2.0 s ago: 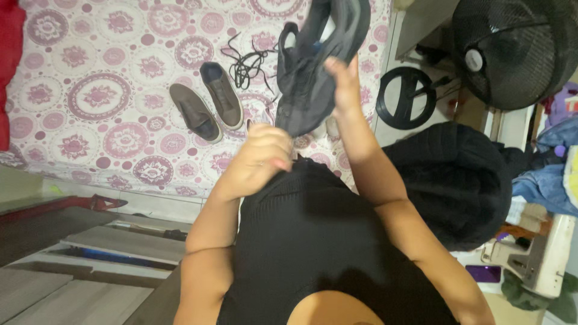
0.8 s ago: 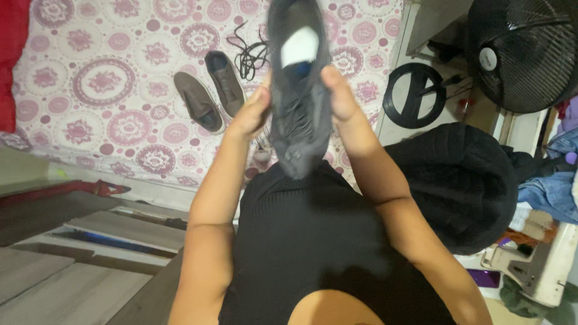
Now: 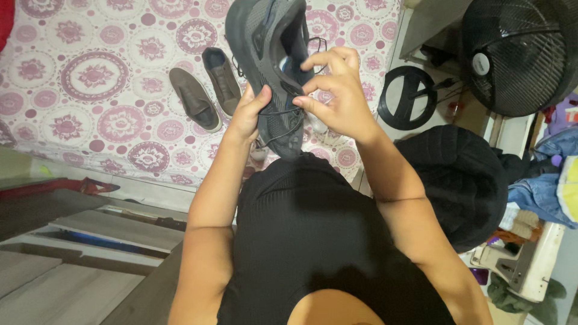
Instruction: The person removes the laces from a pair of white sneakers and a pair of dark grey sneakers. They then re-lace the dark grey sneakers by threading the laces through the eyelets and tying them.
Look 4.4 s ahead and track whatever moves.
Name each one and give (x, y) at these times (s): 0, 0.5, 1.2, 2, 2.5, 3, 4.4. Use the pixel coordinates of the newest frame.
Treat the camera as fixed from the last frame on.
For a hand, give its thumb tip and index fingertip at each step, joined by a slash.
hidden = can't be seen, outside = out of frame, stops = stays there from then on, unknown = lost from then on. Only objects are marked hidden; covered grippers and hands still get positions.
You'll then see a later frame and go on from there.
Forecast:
dark grey sneaker: (273, 72) (282, 82) (281, 79) (261, 73) (269, 64) (276, 63) (247, 54)
dark grey shoelace: (285, 112) (295, 120) (310, 106) (337, 59) (280, 92) (290, 99) (305, 81)
left hand: (268, 87)/(272, 68) (278, 97)/(281, 74) (276, 101)/(278, 77) (255, 93)/(267, 58) (247, 50)/(274, 47) (266, 55)/(269, 39) (237, 29)/outside
right hand: (296, 107)/(307, 98) (307, 119)/(313, 107) (339, 114)/(337, 115) (406, 31)/(402, 32) (282, 74)/(294, 64) (292, 87)/(321, 84) (330, 108)/(332, 119)

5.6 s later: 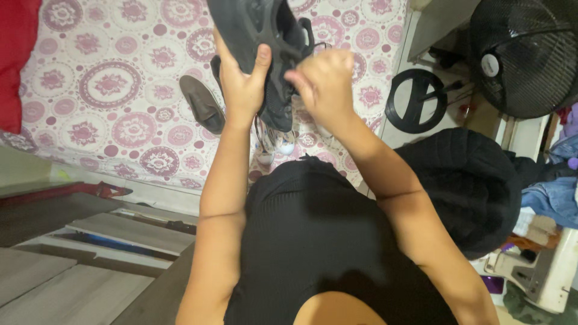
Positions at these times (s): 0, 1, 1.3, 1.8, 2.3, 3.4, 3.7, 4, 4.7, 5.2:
dark grey sneaker: (262, 54) (254, 69) (259, 66) (256, 61) (275, 70) (311, 84) (324, 74) (327, 82) (334, 71) (362, 70)
dark grey shoelace: (287, 90) (296, 109) (296, 113) (298, 96) (293, 106) (309, 110) (323, 101) (328, 111) (325, 112) (330, 96)
left hand: (267, 48)/(217, 19) (265, 109)/(251, 74) (268, 106)/(246, 69) (239, 78)/(228, 58) (252, 70)/(253, 39) (280, 69)/(256, 48) (311, 99)/(313, 82) (322, 115)/(321, 106) (313, 117)/(312, 114) (302, 116)/(270, 113)
right hand: (287, 79)/(300, 77) (286, 129)/(300, 86) (297, 121)/(297, 86) (304, 113)/(316, 97) (288, 127)/(301, 109) (336, 83)/(316, 69) (342, 78)/(330, 56) (345, 90)/(322, 72) (343, 89)/(330, 59) (368, 73)/(359, 52)

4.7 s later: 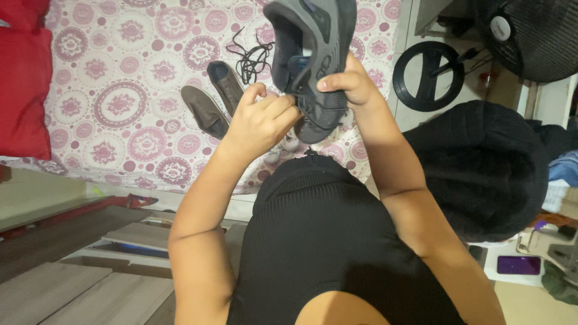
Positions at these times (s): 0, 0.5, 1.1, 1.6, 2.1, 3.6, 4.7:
dark grey sneaker: (314, 65) (344, 60) (433, 47) (368, 76) (360, 75) (348, 78) (352, 65)
dark grey shoelace: (307, 110) (311, 93) (378, 39) (340, 100) (332, 107) (280, 124) (285, 107)
left hand: (296, 116)/(293, 114) (285, 117)/(253, 118) (159, 130)/(142, 139) (324, 114)/(327, 103) (332, 121)/(328, 104) (221, 161)/(237, 163) (230, 146)/(232, 149)
right hand: (325, 82)/(310, 53) (350, 61)/(339, 40) (463, 38)/(456, 13) (376, 80)/(359, 66) (370, 80)/(351, 66) (363, 86)/(341, 78) (363, 73)/(346, 63)

